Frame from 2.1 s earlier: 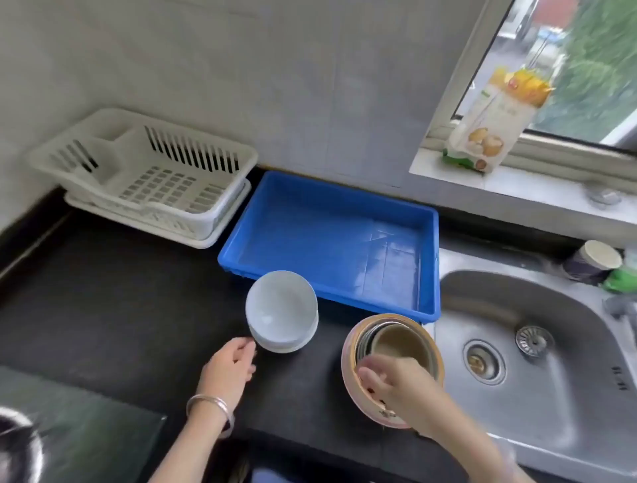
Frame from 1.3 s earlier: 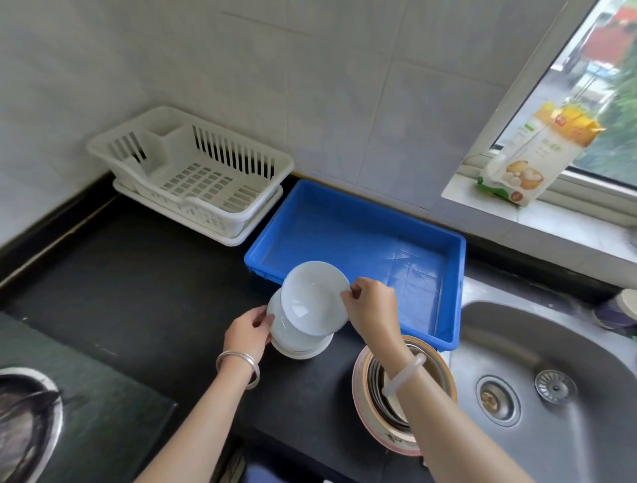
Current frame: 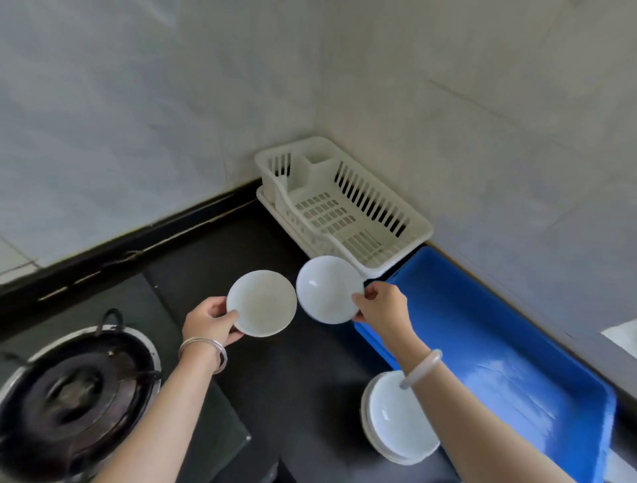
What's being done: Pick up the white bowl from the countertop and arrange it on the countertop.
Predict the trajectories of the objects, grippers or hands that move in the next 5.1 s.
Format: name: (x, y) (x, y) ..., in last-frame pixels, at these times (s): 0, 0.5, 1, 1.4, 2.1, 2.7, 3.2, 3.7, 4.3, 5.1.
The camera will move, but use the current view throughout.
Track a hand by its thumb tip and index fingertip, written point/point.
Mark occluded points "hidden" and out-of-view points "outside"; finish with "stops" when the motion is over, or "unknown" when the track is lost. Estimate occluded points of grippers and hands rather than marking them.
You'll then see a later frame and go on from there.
small white bowl: (329, 290) (263, 247) (256, 242) (255, 241) (239, 219) (233, 213) stops
white bowl: (262, 303) (204, 264) (203, 255) (202, 255) (192, 239) (189, 234) stops
small white bowl: (403, 416) (403, 416) (403, 416) (403, 416) (403, 416) (403, 416) (403, 416) (403, 416) (404, 412) (457, 412)
left hand: (236, 316)/(234, 300) (187, 279)/(180, 269) (188, 270)/(179, 262) (190, 270)/(182, 267) (186, 254)/(178, 253) (183, 251)/(176, 250) (228, 275)/(228, 271) (369, 374)/(368, 360) (367, 387)/(374, 383) (368, 387)/(377, 378)
right hand: (360, 298)/(359, 301) (281, 257)/(284, 255) (273, 253)/(276, 252) (269, 248)/(275, 246) (252, 227)/(256, 225) (249, 220)/(253, 220) (282, 234)/(273, 236) (424, 389)/(422, 379) (444, 400)/(443, 410) (492, 419)/(486, 422)

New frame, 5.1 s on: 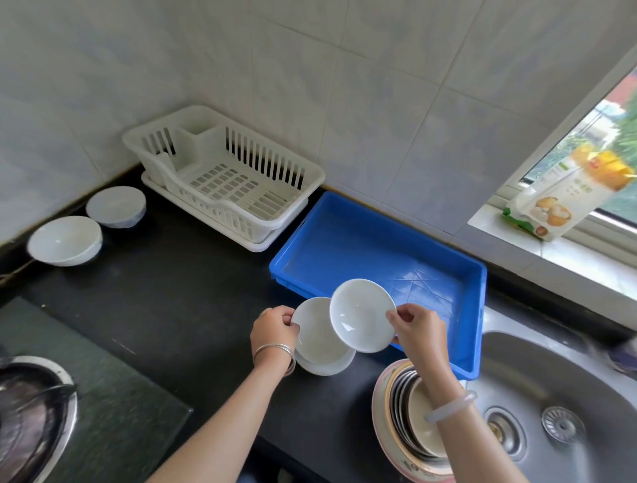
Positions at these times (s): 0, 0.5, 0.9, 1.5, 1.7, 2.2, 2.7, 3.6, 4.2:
small white bowl: (363, 316) (284, 277) (204, 257) (168, 241) (166, 241) (163, 239) (153, 230) stops
white bowl: (318, 331) (221, 300) (136, 291) (111, 274) (110, 276) (106, 272) stops
left hand: (290, 324)/(297, 314) (188, 308)/(190, 293) (106, 310)/(104, 297) (87, 295)/(80, 287) (89, 296)/(79, 290) (98, 294)/(89, 290) (99, 290)/(90, 288) (187, 312)/(188, 304) (299, 352)/(292, 318)
right hand: (391, 311)/(388, 316) (313, 270)/(310, 275) (229, 251)/(229, 251) (195, 240)/(194, 237) (191, 240)/(193, 236) (184, 245)/(191, 240) (174, 235)/(183, 231) (241, 255)/(235, 261) (351, 338)/(358, 337)

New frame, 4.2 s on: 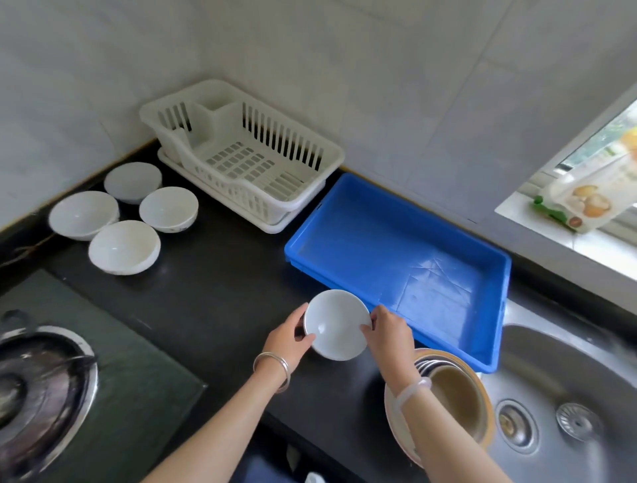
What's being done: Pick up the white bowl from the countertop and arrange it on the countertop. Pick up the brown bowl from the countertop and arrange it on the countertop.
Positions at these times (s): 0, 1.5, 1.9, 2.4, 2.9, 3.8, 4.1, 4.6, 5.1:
white bowl: (337, 324) (242, 248) (223, 241) (215, 238) stops
wide white bowl: hidden (183, 289) (167, 282) stops
brown bowl: hidden hidden hidden hidden hidden (445, 405) (445, 405) (439, 394) (484, 411)
left hand: (313, 336)/(306, 302) (159, 310)/(151, 295) (146, 306)/(138, 293) (145, 306)/(139, 296) (144, 306)/(142, 301) (375, 349)/(375, 336) (429, 381)/(426, 362) (420, 373)/(422, 357) (429, 383)/(427, 384)
right hand: (366, 325)/(373, 324) (270, 249)/(268, 244) (248, 246)/(250, 239) (241, 241)/(246, 237) (241, 238)/(243, 236) (433, 341)/(429, 339) (471, 405)/(476, 403) (477, 387)/(483, 389) (513, 413)/(524, 420)

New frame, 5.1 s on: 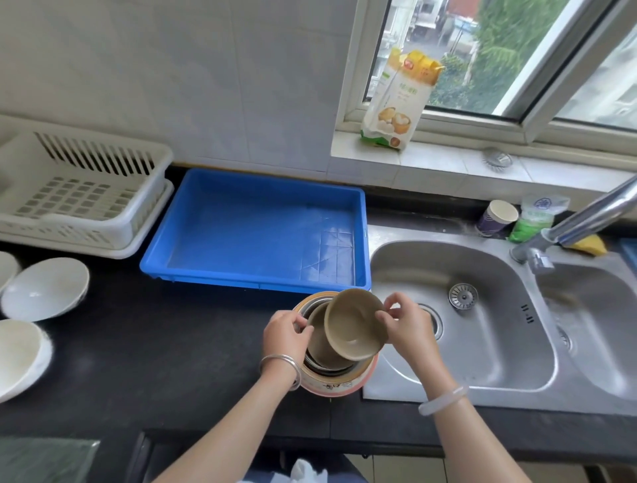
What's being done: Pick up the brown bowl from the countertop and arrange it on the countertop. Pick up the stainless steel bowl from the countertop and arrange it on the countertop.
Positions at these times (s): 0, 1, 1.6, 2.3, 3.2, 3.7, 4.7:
brown bowl: (355, 324) (245, 289) (121, 307) (111, 308) stops
brown bowl: (320, 341) (195, 326) (77, 373) (81, 373) (76, 375) stops
stainless steel bowl: hidden (329, 337) (329, 337) (329, 337) (329, 337) (329, 337) (357, 320)
left hand: (308, 324)/(307, 326) (160, 340)/(161, 341) (47, 404)/(44, 404) (53, 404)/(49, 401) (124, 353)/(123, 338) (301, 329)/(299, 314) (307, 327)/(308, 320)
right hand: (378, 314)/(384, 315) (273, 281)/(265, 277) (149, 297)/(149, 288) (139, 299)/(143, 291) (249, 288)/(240, 295) (358, 318)/(358, 322) (388, 318)/(390, 318)

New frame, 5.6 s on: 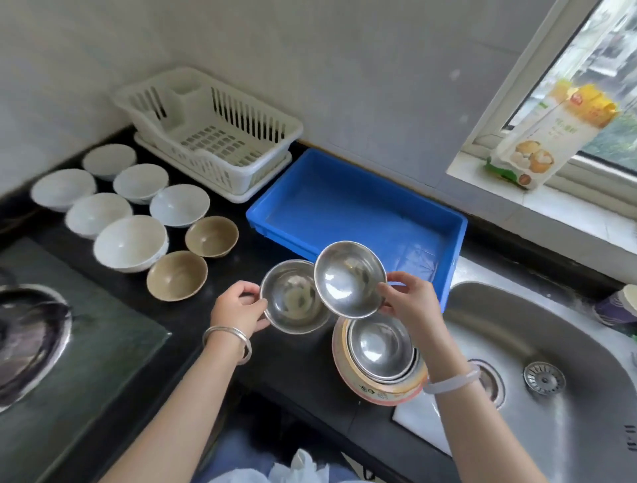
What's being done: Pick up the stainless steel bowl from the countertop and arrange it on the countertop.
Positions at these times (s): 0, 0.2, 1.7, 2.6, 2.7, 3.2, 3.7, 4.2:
stainless steel bowl: (350, 279) (305, 268) (254, 261) stops
stainless steel bowl: (295, 297) (259, 301) (224, 311) (218, 309) stops
stainless steel bowl: (381, 346) (381, 346) (381, 346) (381, 346) (381, 346) (396, 341) (417, 341) (432, 338)
left hand: (265, 301)/(264, 292) (226, 311)/(224, 303) (187, 317)/(186, 309) (357, 331)/(355, 310) (356, 333)/(355, 314) (356, 334)/(355, 318) (356, 330)/(355, 315) (361, 313)/(363, 307)
right hand: (379, 286)/(377, 282) (332, 274)/(329, 270) (282, 260)/(283, 262) (398, 350)/(427, 340) (398, 349)/(425, 343) (424, 348)/(428, 341) (449, 355)/(442, 355) (460, 355)/(458, 352)

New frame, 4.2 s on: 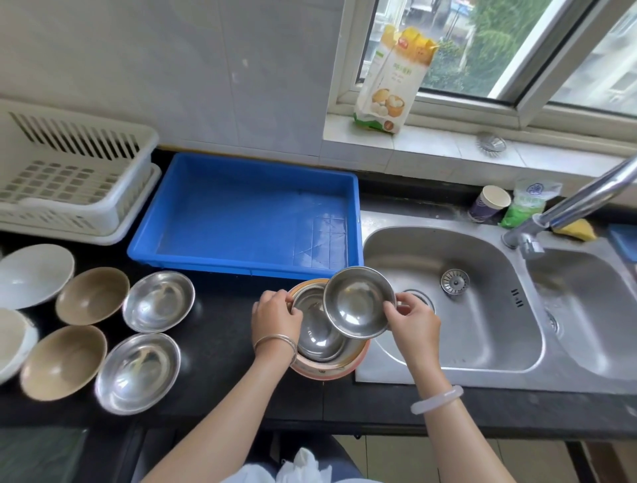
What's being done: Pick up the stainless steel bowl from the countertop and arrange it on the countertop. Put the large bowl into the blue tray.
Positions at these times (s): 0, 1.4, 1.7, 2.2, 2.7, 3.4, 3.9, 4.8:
stainless steel bowl: (359, 302) (229, 302) stops
wide stainless steel bowl: (317, 326) (205, 384) (205, 384) (212, 379) (213, 372) stops
large orange-rimmed bowl: (324, 326) (324, 326) (324, 326) (324, 326) (324, 326) (322, 324) (307, 329) (391, 333)
left hand: (292, 305)/(292, 299) (181, 388)/(180, 388) (182, 388)/(178, 392) (192, 395)/(190, 392) (170, 386)/(163, 378) (289, 332)/(283, 326) (267, 316)/(275, 311) (350, 304)/(353, 299)
right hand: (387, 303)/(385, 301) (255, 286)/(260, 289) (260, 291)/(257, 295) (260, 292)/(250, 295) (262, 278)/(260, 276) (362, 315)/(357, 315) (341, 338)/(342, 338) (438, 352)/(426, 353)

